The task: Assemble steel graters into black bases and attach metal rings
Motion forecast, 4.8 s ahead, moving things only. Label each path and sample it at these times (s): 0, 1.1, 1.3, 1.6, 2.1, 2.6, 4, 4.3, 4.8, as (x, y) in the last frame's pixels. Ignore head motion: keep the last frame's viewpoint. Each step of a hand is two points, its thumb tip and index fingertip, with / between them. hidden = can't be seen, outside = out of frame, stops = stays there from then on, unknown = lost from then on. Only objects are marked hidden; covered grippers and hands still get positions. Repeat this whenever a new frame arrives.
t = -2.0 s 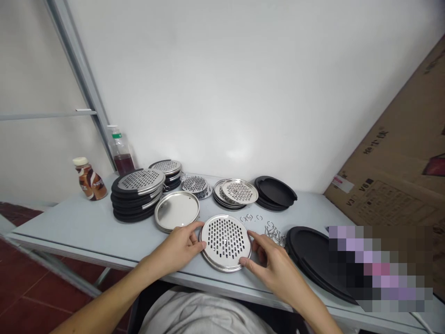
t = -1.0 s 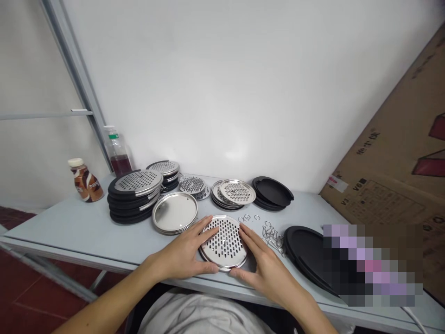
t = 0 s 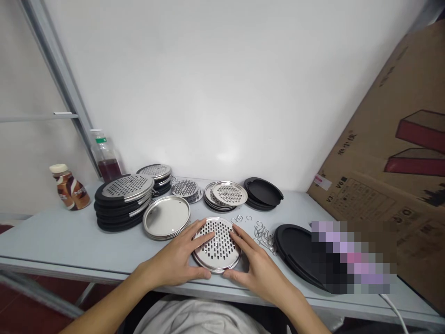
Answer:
round steel grater: (217, 243) (218, 244) (218, 244) (214, 245) (208, 246) (204, 248) (218, 242) stops
round black base: (307, 253) (313, 255) (324, 265) (333, 277) (236, 227) (229, 236) (267, 240) (268, 241) (245, 243)
right hand: (228, 272)/(230, 231) (292, 259)/(283, 245) (297, 261)/(292, 242) (316, 269)/(321, 262) (234, 253)/(232, 255) (236, 249)/(233, 238) (284, 227)/(280, 218) (286, 229)/(281, 219) (258, 231)/(254, 222)

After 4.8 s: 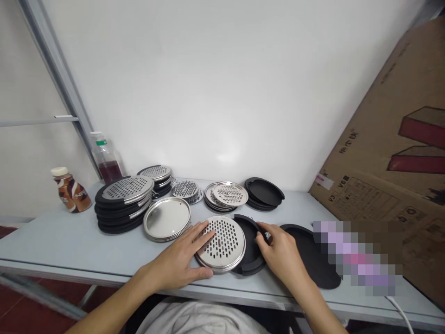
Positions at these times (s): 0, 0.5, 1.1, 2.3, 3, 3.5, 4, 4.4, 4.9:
round black base: (247, 244) (238, 246) (235, 248) (229, 246) (226, 235) (223, 249) (222, 251) stops
left hand: (211, 275)/(215, 231) (211, 275)/(217, 237) (212, 275)/(220, 241) (214, 276)/(215, 230) (202, 238)/(202, 212) (204, 234)/(209, 222) (208, 241)/(212, 228) (206, 239)/(212, 230) (204, 238)/(211, 231)
right hand: (260, 232)/(255, 223) (252, 232)/(246, 225) (248, 234)/(241, 228) (247, 254)/(237, 232) (241, 243)/(244, 252) (239, 245)/(239, 230) (239, 246)/(236, 231) (236, 249)/(235, 235) (274, 242)/(258, 234)

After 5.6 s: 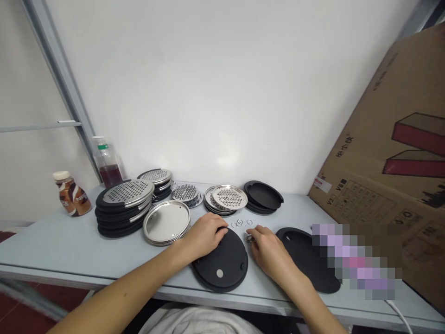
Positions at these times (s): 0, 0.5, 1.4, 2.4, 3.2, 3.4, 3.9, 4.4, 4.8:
small metal ring: hidden (235, 222) (220, 238) (211, 248) (212, 247) (213, 245) (215, 245) (221, 237) (221, 239)
small metal clip hook: hidden hidden hidden (247, 238) (223, 238) stops
left hand: (227, 230)/(230, 227) (236, 225)/(234, 221) (222, 239)/(222, 242) (209, 253)/(219, 248) (210, 246)/(216, 240) (212, 247)/(217, 243) (214, 249)/(218, 244) (220, 238)/(224, 235) (220, 238)/(222, 235)
right hand: (256, 242)/(247, 237) (255, 244)/(246, 241) (258, 247)/(247, 239) (256, 246)/(249, 241) (227, 240)/(222, 239) (229, 241)/(221, 236) (229, 239)/(222, 236) (227, 238)/(222, 236) (225, 242)/(218, 237)

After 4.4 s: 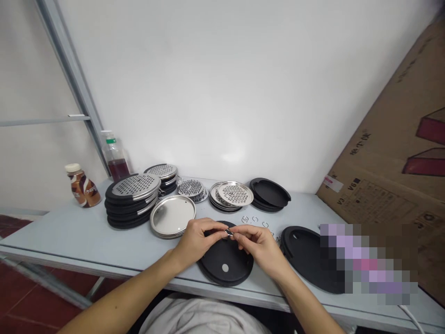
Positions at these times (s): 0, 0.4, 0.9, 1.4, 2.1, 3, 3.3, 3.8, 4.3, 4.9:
left hand: (226, 234)/(230, 230) (227, 234)/(228, 231) (227, 231)/(228, 230) (225, 230)/(229, 227) (222, 233)/(229, 233) (224, 239)/(232, 234) (224, 239)/(230, 233) (223, 237)/(226, 230) (221, 242)/(230, 241) (223, 236)/(229, 231)
right hand: (234, 234)/(228, 232) (231, 238)/(224, 233) (232, 237)/(222, 233) (233, 235)/(225, 233) (234, 233)/(226, 231) (233, 235)/(224, 236) (233, 235)/(224, 232) (234, 236)/(229, 237) (230, 241)/(220, 242) (233, 232)/(225, 237)

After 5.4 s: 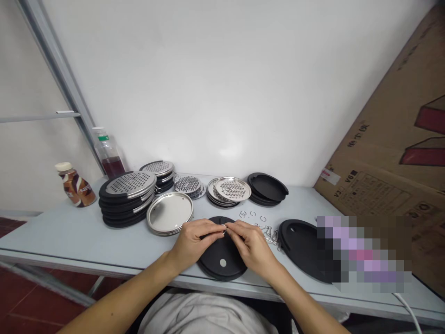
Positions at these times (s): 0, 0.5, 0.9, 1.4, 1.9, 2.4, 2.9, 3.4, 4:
round black base: (223, 248) (223, 248) (223, 248) (223, 248) (223, 248) (222, 254) (221, 260) stops
small metal ring: (222, 225) (221, 225) (218, 236) (220, 227) (222, 219) (224, 224) stops
small metal clip hook: (225, 225) (224, 226) (221, 237) (227, 238) (225, 219) (228, 226) stops
left hand: (222, 235)/(228, 230) (216, 226)/(222, 222) (218, 229)/(225, 226) (220, 235)/(225, 234) (217, 219)/(223, 217) (217, 243)/(223, 220) (218, 225)/(224, 223) (216, 223)/(222, 225) (219, 231)/(224, 228)
right hand: (229, 230)/(222, 235) (228, 230)/(220, 232) (223, 237)/(216, 236) (220, 248)/(217, 222) (232, 221)/(228, 221) (234, 228)/(230, 229) (230, 224)/(224, 225) (231, 227)/(223, 227) (232, 228)/(224, 232)

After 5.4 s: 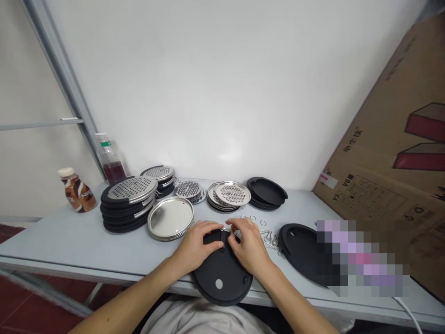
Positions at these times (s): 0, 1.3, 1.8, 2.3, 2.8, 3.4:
round black base: (222, 265) (221, 266) (221, 265) (223, 265) (225, 262) (210, 229)
left hand: (221, 244)/(225, 228) (221, 244)/(225, 224) (221, 244)/(225, 224) (234, 290)/(236, 245) (229, 308)/(240, 262) (212, 236)/(213, 220)
right hand: (234, 234)/(226, 225) (235, 233)/(228, 227) (235, 233)/(229, 226) (240, 227)/(234, 220) (238, 223)/(231, 228) (240, 223)/(234, 212)

